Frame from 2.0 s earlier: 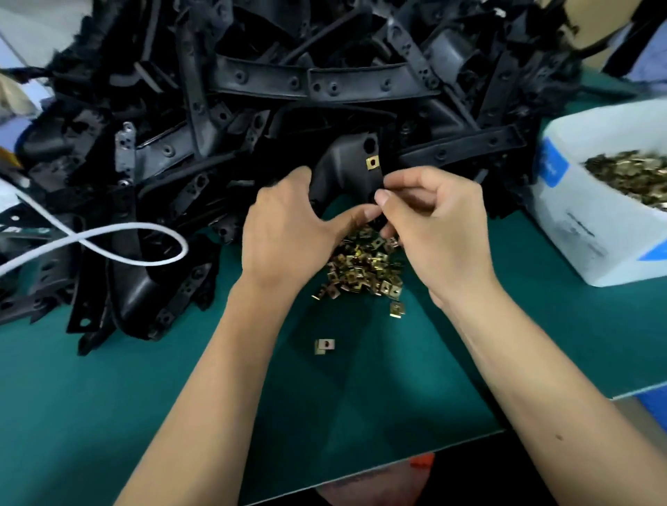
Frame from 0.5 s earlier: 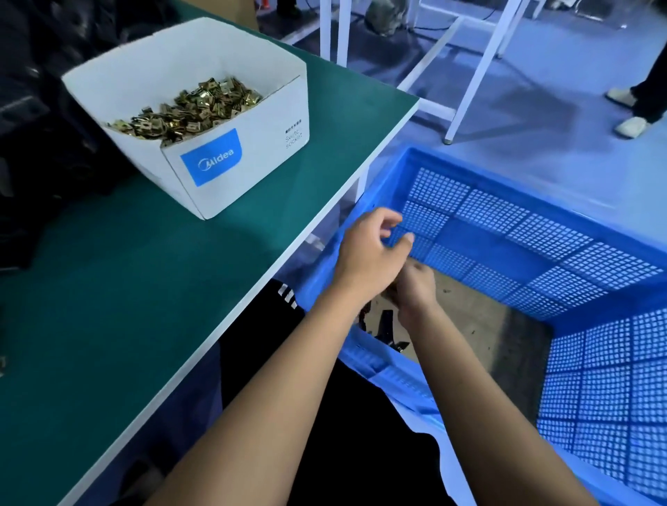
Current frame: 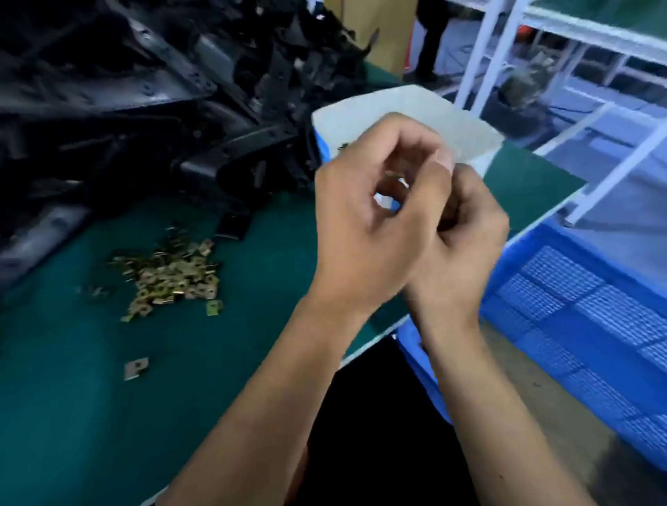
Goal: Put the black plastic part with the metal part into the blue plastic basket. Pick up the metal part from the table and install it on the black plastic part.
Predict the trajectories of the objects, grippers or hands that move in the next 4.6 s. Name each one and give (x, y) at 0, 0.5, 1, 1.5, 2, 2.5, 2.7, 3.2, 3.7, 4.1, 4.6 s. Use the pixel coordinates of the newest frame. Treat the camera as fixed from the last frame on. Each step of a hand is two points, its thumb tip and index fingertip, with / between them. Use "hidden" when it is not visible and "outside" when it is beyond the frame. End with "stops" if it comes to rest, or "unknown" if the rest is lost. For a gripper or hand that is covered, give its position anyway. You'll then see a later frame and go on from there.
black plastic bracket: hidden (49, 226) (53, 223) outside (66, 177) (72, 217) (74, 226) (89, 236) (79, 225) (82, 229) (92, 229)
brass metal clip: hidden hidden (132, 215) (166, 206) (141, 203) (123, 209) (117, 210) (117, 209) (119, 208) (118, 213) (120, 218)
left hand: (421, 167)/(428, 175) (55, 251)/(15, 222) (18, 228)/(20, 223) outside/(33, 220) (26, 220)/(45, 249) (31, 235)/(37, 236) (64, 226)/(48, 238) (107, 239)/(62, 203) (88, 228)/(72, 196) (89, 227)/(74, 195) (105, 234)/(83, 195)
right hand: (417, 183)/(410, 192) (109, 291)/(124, 264) (138, 221)/(150, 222) (158, 196)/(166, 199) (139, 207)/(137, 204) (135, 204)/(112, 208) (127, 207)/(105, 213) (121, 215)/(109, 210) (125, 213)/(114, 203) (127, 210)/(120, 207) (127, 217)/(123, 211)

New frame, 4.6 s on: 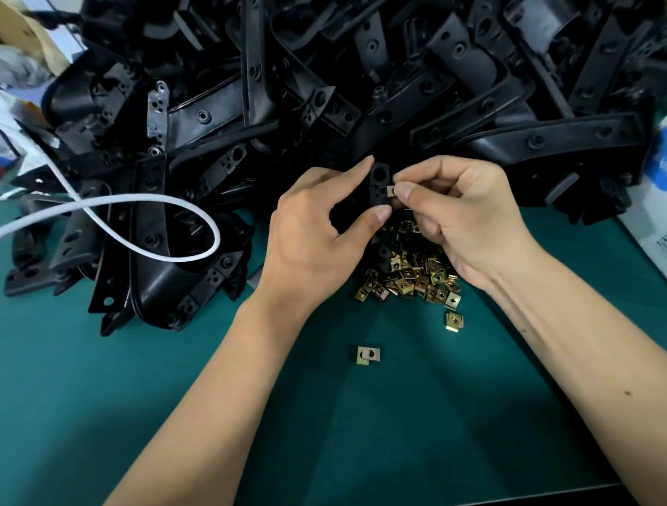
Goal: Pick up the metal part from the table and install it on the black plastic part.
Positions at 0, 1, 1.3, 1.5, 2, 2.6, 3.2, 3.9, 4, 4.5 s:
black plastic bracket: (367, 196) (305, 175) (304, 175) (318, 180) (338, 190) (348, 195) (359, 197) (406, 186) (471, 172) outside
brass metal clip: (392, 191) (315, 161) (311, 156) (324, 157) (347, 166) (359, 173) (373, 182) (420, 165) (492, 143) hidden
brass metal clip: hidden hidden hidden (370, 224) (376, 195) (375, 213) hidden hidden hidden hidden
left hand: (383, 207)/(367, 159) (318, 171)/(303, 152) (333, 180)/(302, 149) (362, 220)/(307, 141) (379, 236)/(326, 142) (383, 250)/(336, 144) (398, 252)/(345, 146) (450, 242)/(384, 120) (523, 233)/(453, 88) outside
right hand: (398, 191)/(400, 185) (325, 264)/(341, 250) (334, 261)/(339, 251) (369, 220)/(376, 215) (386, 203)/(381, 187) (383, 215)/(385, 203) (373, 213)/(370, 189) (418, 176)/(415, 190) (483, 159)/(483, 182) outside

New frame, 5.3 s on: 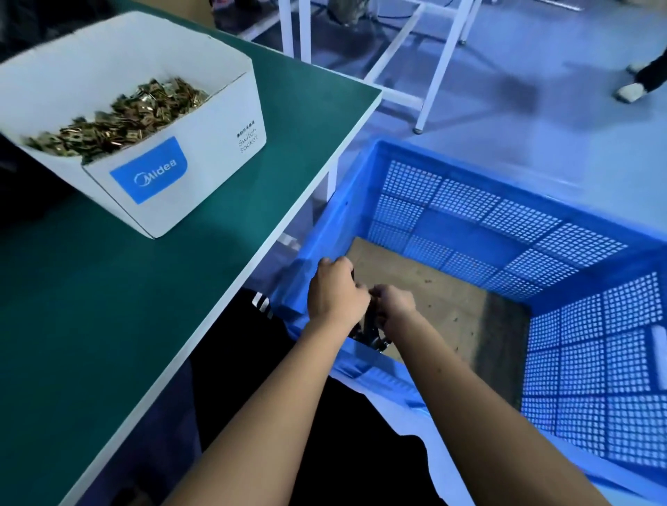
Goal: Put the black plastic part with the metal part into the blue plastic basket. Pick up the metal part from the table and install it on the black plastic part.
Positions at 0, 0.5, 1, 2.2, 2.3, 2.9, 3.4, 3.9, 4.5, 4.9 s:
left hand: (357, 280)/(350, 271) (239, 125)/(251, 122) outside outside outside unknown
right hand: (374, 294)/(374, 297) (235, 134)/(229, 151) outside outside outside outside outside outside outside outside

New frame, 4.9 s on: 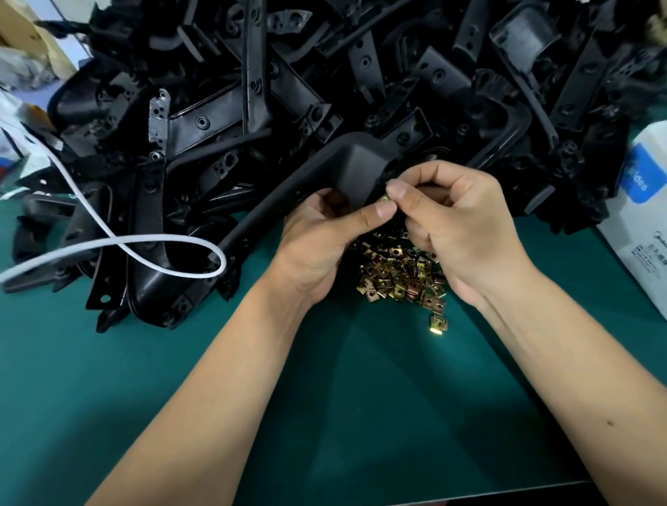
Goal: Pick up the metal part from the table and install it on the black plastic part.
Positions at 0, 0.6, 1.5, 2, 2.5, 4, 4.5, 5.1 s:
black plastic bracket: (318, 177) (306, 171) (303, 151) (281, 171) (282, 169) (303, 195) (340, 177) (338, 178)
brass metal clip: (387, 196) (388, 201) (380, 213) (375, 213) (383, 194) (408, 199) hidden hidden
silvery metal clip: hidden hidden (378, 213) (373, 209) (381, 202) (384, 230) hidden hidden
left hand: (388, 209)/(364, 192) (378, 193)/(354, 184) (371, 217)/(358, 214) (363, 206)/(374, 191) (370, 201)/(376, 198) (376, 236)/(372, 242) (403, 231)/(395, 236) (396, 188)/(391, 192)
right hand: (391, 187)/(397, 196) (391, 191)/(403, 183) (390, 214)/(381, 194) (375, 221)/(373, 206) (387, 200)/(389, 207) (390, 215)/(400, 205) (388, 223)/(382, 201) (402, 183)/(405, 193)

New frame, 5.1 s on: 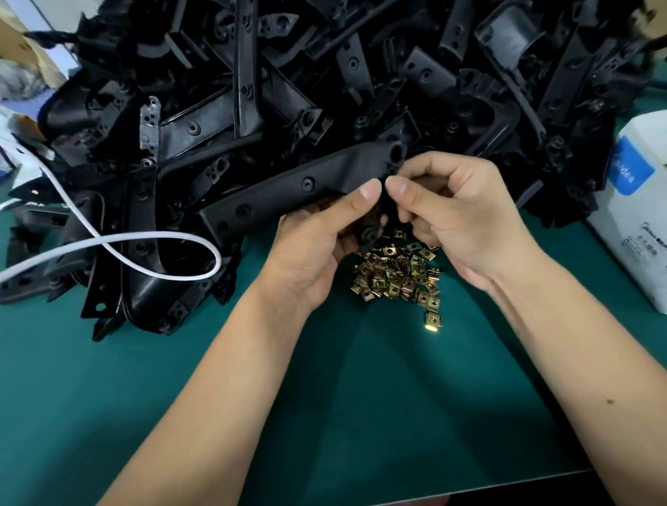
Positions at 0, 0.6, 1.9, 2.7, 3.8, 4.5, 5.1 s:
black plastic bracket: (328, 179) (311, 193) (318, 186) (282, 189) (322, 189) (326, 190) (337, 199)
brass metal clip: hidden (375, 196) (373, 206) (341, 192) (366, 209) (374, 212) (379, 231)
left hand: (386, 188)/(381, 192) (350, 175)/(376, 189) (373, 188)/(367, 203) (338, 176)/(347, 187) (361, 191)/(372, 201) (372, 196)/(385, 198) (381, 215)/(395, 214)
right hand: (392, 182)/(396, 192) (386, 196)/(376, 198) (380, 204)/(398, 194) (379, 256)/(385, 257) (392, 187)/(388, 184) (403, 176)/(402, 178) (395, 191)/(426, 189)

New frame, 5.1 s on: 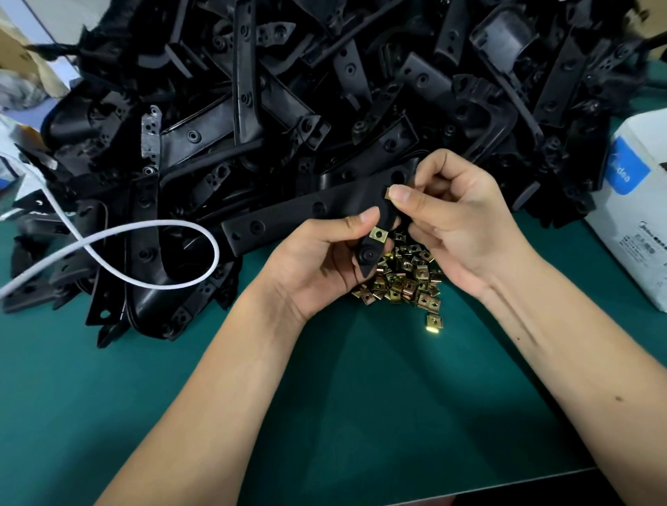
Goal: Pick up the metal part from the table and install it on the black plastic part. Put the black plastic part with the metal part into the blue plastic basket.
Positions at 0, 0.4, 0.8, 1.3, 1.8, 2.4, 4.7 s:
black plastic bracket: (336, 203) (324, 199) (334, 198) (327, 197) (323, 193) (331, 184) hidden
brass metal clip: (378, 235) (368, 221) (362, 217) (329, 234) (322, 232) (333, 230) hidden
brass metal clip: (390, 193) (379, 182) (383, 186) (371, 225) (364, 220) (370, 216) hidden
left hand: (379, 219)/(393, 217) (370, 206)/(381, 204) (363, 200)/(377, 207) (349, 216)/(355, 231) (347, 212)/(358, 233) (342, 208)/(328, 214) (472, 173)/(483, 164)
right hand: (393, 195)/(424, 193) (425, 149)/(401, 188) (402, 174)/(392, 186) (372, 242)/(365, 206) (364, 228)/(365, 202) (371, 226)/(370, 196) (457, 231)/(456, 231)

